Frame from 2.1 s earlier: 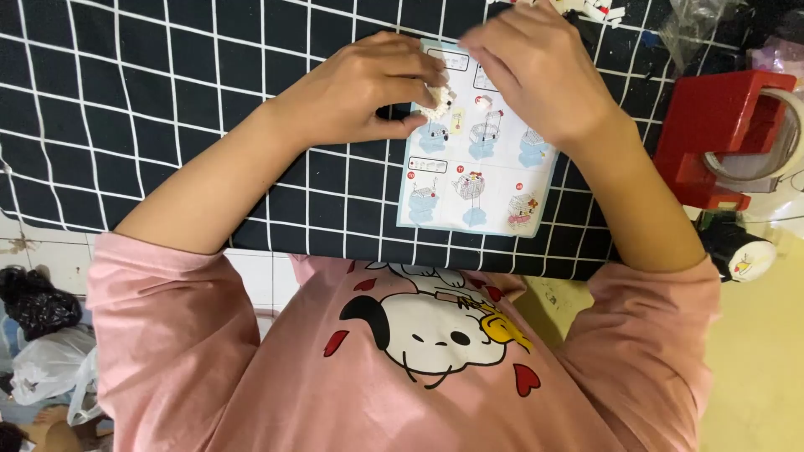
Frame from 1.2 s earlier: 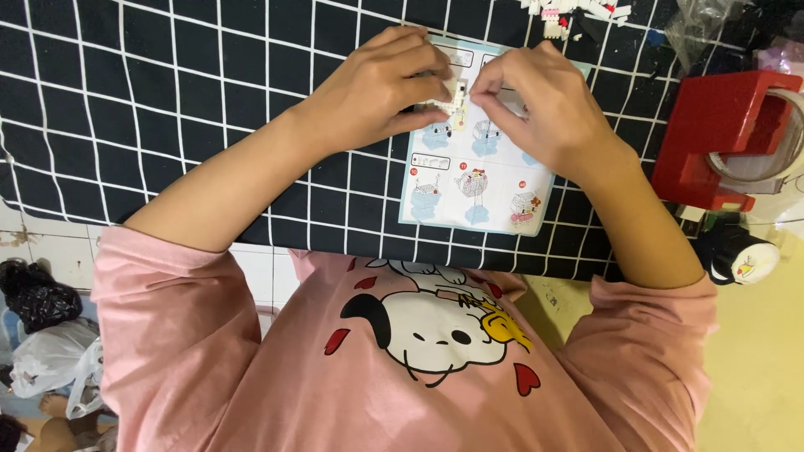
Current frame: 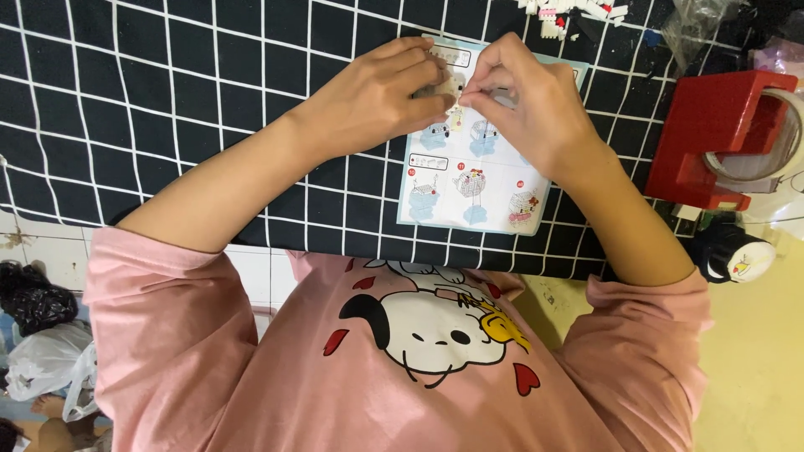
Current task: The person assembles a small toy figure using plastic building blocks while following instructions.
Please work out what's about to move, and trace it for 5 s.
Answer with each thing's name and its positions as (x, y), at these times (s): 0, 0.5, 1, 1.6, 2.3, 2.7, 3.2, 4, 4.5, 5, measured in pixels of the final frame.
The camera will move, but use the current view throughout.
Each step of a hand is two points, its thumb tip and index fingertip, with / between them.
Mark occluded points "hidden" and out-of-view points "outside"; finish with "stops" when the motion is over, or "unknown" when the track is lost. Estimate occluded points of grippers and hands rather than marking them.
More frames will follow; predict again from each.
left hand: (450, 104)/(442, 101) (450, 107)/(449, 97) (452, 107)/(446, 96) (448, 114)/(447, 96) (450, 107)/(450, 95) (452, 108)/(446, 96) (450, 116)/(448, 95) (450, 117)/(428, 94) (450, 124)/(455, 74) (451, 124)/(448, 78)
right hand: (460, 105)/(482, 82) (466, 95)/(482, 78) (464, 98)/(477, 76) (464, 103)/(475, 72) (469, 97)/(468, 77) (466, 99)/(470, 88) (464, 101)/(462, 98) (455, 95)/(456, 97) (473, 93)/(476, 87) (460, 94)/(465, 89)

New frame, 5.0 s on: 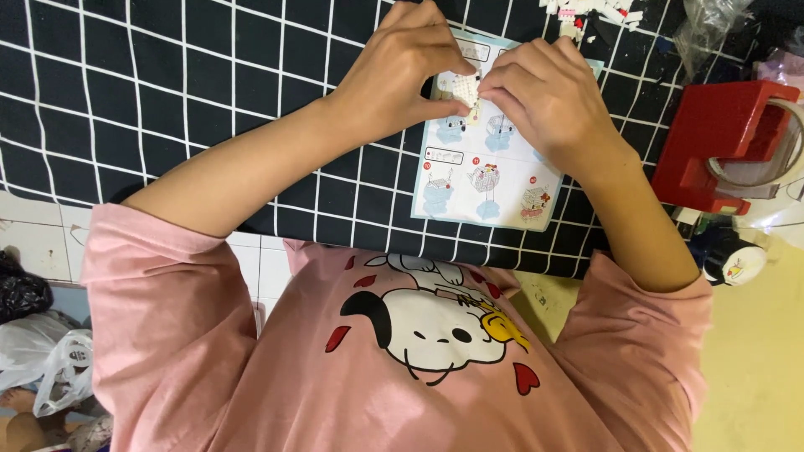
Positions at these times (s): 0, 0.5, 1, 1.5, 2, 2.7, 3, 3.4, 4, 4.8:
white building-block figure: (462, 89) (462, 91) (465, 90) (474, 78) (474, 77) (472, 74) (476, 78) (475, 74) (476, 77) (480, 99)
left hand: (468, 120)/(470, 74) (469, 122)/(471, 79) (466, 114)/(482, 72) (473, 95)/(490, 53) (473, 87)/(493, 60) (473, 85)/(491, 63) (479, 94)/(492, 63) (483, 88)/(493, 60) (483, 93)/(490, 65) (482, 107)/(493, 86)
right hand: (481, 91)/(487, 86) (481, 93)/(481, 86) (479, 100)/(489, 78) (481, 99)/(495, 76) (481, 93)/(490, 69) (480, 88)/(492, 71) (482, 95)/(496, 75) (486, 94)/(499, 71) (489, 92)/(498, 81) (489, 110)/(503, 99)

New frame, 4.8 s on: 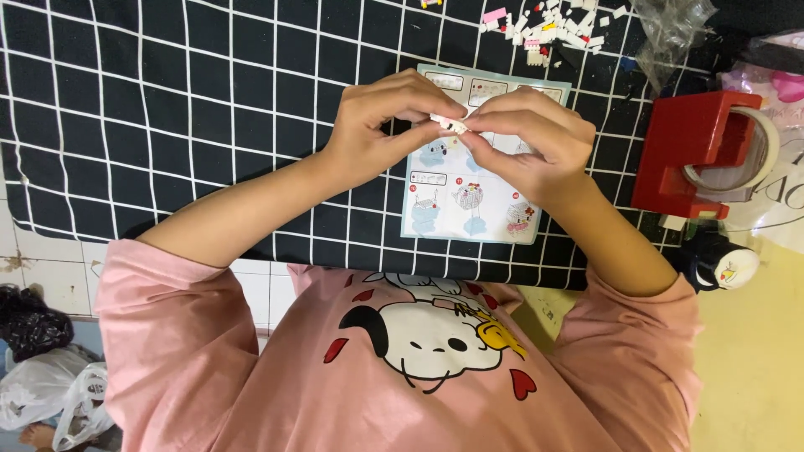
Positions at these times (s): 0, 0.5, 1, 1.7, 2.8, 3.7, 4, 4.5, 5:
white building-block figure: (448, 123) (447, 134) (444, 138) (451, 147) (446, 158) (446, 167) stops
left hand: (451, 130)/(458, 112) (452, 146)/(458, 126) (451, 146)/(458, 129) (453, 162)/(459, 137) (455, 178)/(460, 150) (451, 180)/(455, 158) stops
right hand: (459, 133)/(469, 122) (457, 142)/(466, 135) (455, 146)/(468, 139) (458, 153)/(471, 143) (454, 165)/(464, 156) (456, 173)/(468, 167) stops

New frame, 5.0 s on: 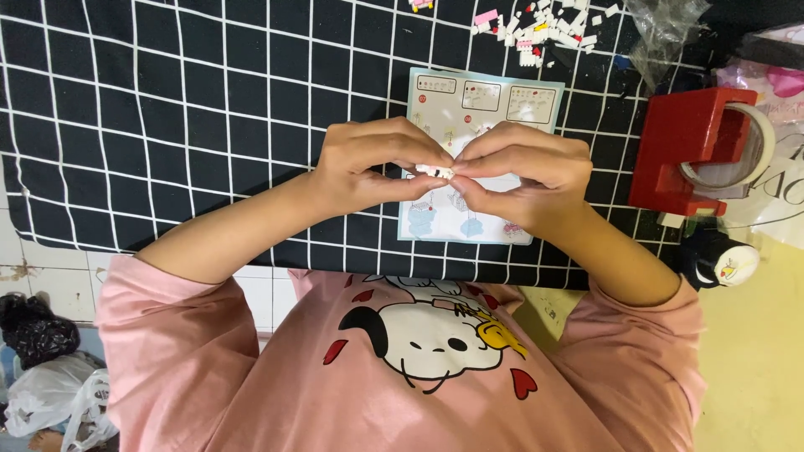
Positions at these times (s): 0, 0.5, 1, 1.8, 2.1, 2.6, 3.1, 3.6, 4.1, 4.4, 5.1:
white building-block figure: (436, 171) (435, 172) (433, 167) (446, 152) (452, 160) (446, 137) (427, 106) stops
left hand: (444, 184)/(447, 162) (444, 184)/(447, 162) (443, 182)/(446, 161) (445, 170)/(446, 140) (446, 177)/(448, 150) (443, 151)/(443, 124) (434, 111)/(431, 94) (436, 139)/(438, 76) (424, 126)/(436, 75) (422, 125)/(433, 79) (431, 125)/(427, 100)
right hand: (448, 178)/(457, 171) (449, 177)/(457, 171) (447, 173)/(455, 167) (455, 157)/(465, 142) (451, 164)/(461, 150) (459, 145)/(460, 130) (481, 119)/(468, 116) (442, 159)/(438, 151) (452, 127)/(451, 123) (455, 115)/(454, 113) (450, 111)/(450, 104)

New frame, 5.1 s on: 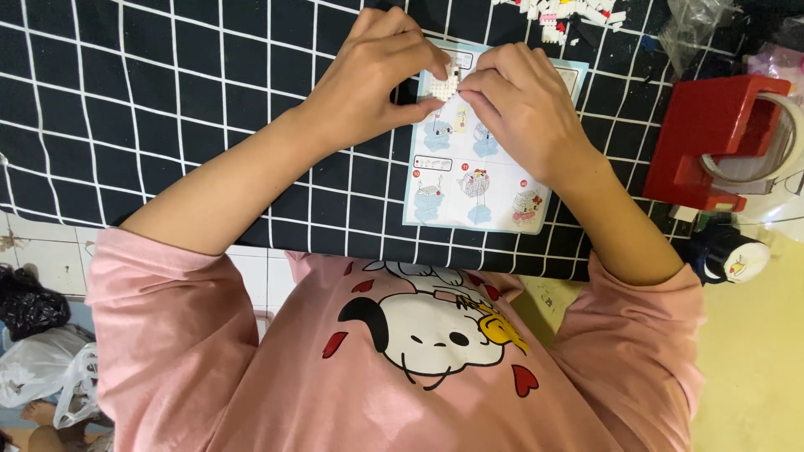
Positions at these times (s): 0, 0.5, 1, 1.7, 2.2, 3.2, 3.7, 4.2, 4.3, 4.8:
left hand: (444, 105)/(443, 77) (444, 108)/(449, 83) (448, 99)/(451, 76) (446, 86)/(450, 67) (447, 87)/(450, 68) (442, 93)/(450, 68) (435, 97)/(444, 85) (434, 90)/(443, 85) (433, 87)/(439, 84) (434, 83)/(444, 59)
right hand: (465, 91)/(465, 82) (460, 90)/(468, 82) (474, 76)/(466, 84) (459, 80)/(462, 67) (463, 80)/(461, 72) (456, 87)/(465, 68) (467, 93)/(477, 72) (466, 88)/(462, 66) (476, 88)/(472, 57) (496, 112)/(487, 101)

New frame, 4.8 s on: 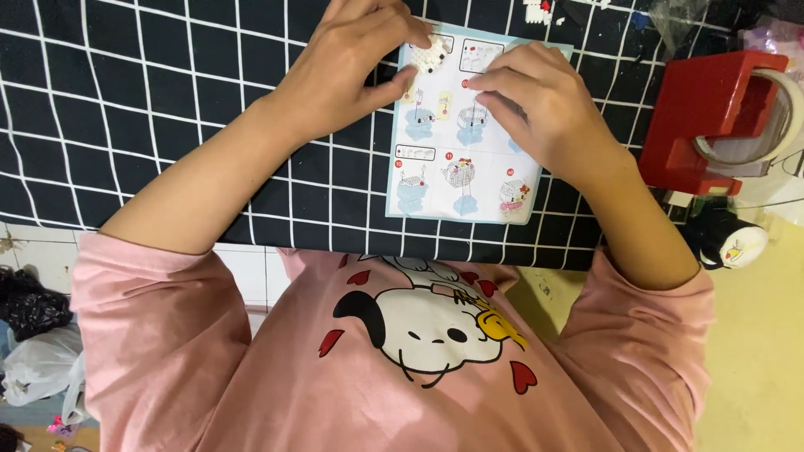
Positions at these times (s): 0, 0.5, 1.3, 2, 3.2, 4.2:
white building-block figure: (430, 54) (444, 71) (447, 70) (445, 72) (446, 71) (452, 72)
left hand: (414, 68)/(422, 43) (437, 90)/(431, 62) (442, 89)/(436, 69) (440, 88)/(431, 75) (444, 90)/(435, 75) (441, 90)/(442, 78)
right hand: (480, 97)/(470, 86) (461, 105)/(459, 102) (458, 87)/(457, 79) (451, 89)/(455, 82) (451, 85)/(458, 82) (467, 78)/(462, 55)

